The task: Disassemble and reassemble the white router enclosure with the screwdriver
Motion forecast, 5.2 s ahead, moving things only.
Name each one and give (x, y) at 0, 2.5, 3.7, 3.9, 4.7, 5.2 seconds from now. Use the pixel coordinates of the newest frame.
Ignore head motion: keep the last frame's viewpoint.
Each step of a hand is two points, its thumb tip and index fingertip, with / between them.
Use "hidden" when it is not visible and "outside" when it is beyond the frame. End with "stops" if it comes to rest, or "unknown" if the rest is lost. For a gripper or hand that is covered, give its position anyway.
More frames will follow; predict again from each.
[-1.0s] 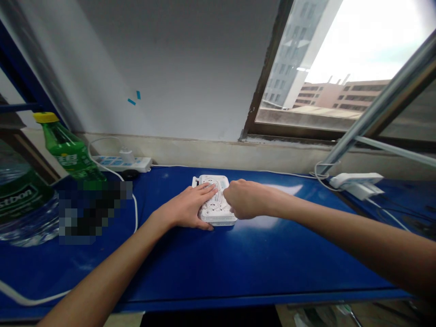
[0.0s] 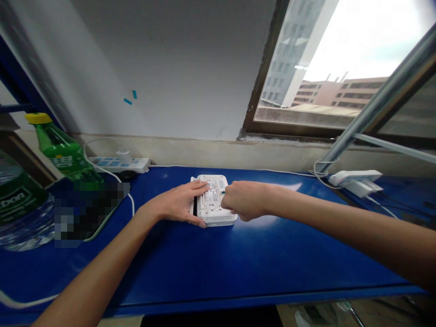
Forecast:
left hand: (205, 230)/(211, 187) (204, 228)/(208, 185) (204, 228)/(209, 185) (203, 228)/(209, 185) (222, 204)/(221, 183) (253, 201)/(240, 176)
right hand: (238, 211)/(235, 212) (237, 211)/(230, 214) (232, 212)/(222, 209) (235, 208)/(231, 207) (251, 179)/(251, 180) (256, 193)/(249, 187)

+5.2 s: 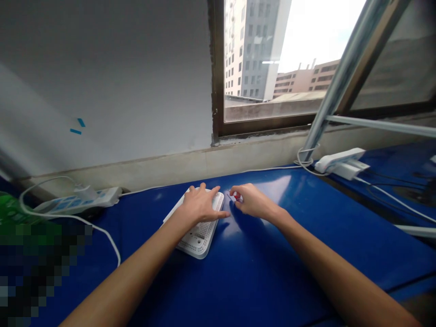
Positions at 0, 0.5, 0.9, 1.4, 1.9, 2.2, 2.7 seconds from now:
white router: (196, 224) (200, 218) (209, 196) (189, 207) (192, 214) stops
left hand: (233, 215)/(219, 187) (228, 200)/(219, 177) (215, 179)/(202, 151) (181, 224)/(159, 170) (177, 242)/(172, 186) (179, 240)/(175, 188) (180, 242)/(178, 192)
right hand: (239, 202)/(231, 197) (240, 199)/(236, 196) (237, 201)/(234, 197) (235, 202)/(232, 200) (229, 204)/(227, 203) (229, 202)/(226, 203) (229, 199)/(227, 200)

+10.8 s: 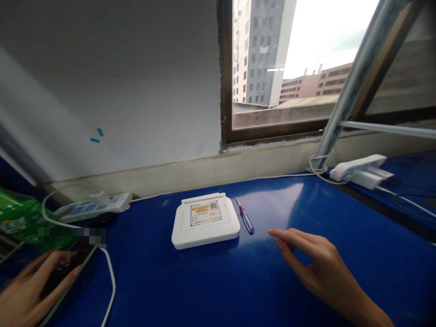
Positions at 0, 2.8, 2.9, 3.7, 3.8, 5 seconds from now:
right hand: (280, 244)/(267, 234) (280, 244)/(267, 235) (280, 244)/(267, 235) (266, 236)/(256, 233) (251, 215)/(245, 215) (248, 225)/(242, 206)

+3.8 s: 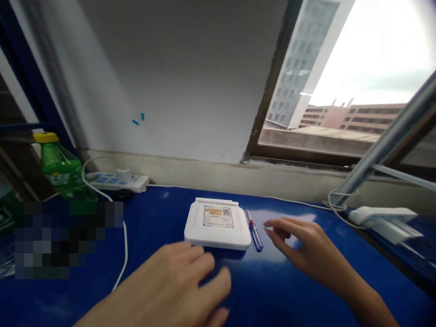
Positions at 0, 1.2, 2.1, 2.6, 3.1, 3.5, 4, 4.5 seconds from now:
white router: (217, 223) (216, 225) (222, 211) (218, 219) (216, 223) (212, 227) (211, 227) (211, 230)
small red and blue screwdriver: (254, 230) (256, 228) (256, 227) (255, 224) (256, 209) (252, 198) (244, 199) (246, 200)
left hand: (219, 299)/(225, 275) (246, 257)/(250, 212) (201, 227)/(219, 181) (191, 243)/(212, 194) (212, 249)/(224, 200) (217, 220)/(216, 202) (214, 199)/(209, 198) (223, 198)/(208, 210)
right hand: (271, 232)/(263, 230) (258, 240)/(253, 220) (254, 233)/(250, 224) (256, 231)/(262, 234) (251, 204)/(250, 206) (248, 205)/(248, 205) (245, 205)/(242, 204) (253, 203)/(247, 206)

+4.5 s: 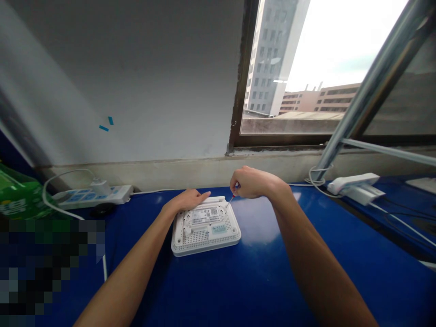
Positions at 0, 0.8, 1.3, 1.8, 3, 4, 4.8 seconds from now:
small red and blue screwdriver: (234, 192) (225, 195) (225, 194) (224, 195) (226, 195) stops
left hand: (212, 194)/(199, 209) (213, 200)/(198, 209) (210, 196)/(200, 204) (201, 201)/(200, 199) (192, 219)/(197, 195) (199, 208)/(198, 192) (202, 207)/(202, 195)
right hand: (241, 193)/(235, 198) (228, 203)/(221, 200) (227, 197)/(220, 196) (223, 196)/(207, 187) (225, 197)/(210, 186) (222, 195)/(212, 186) (221, 189)/(214, 190)

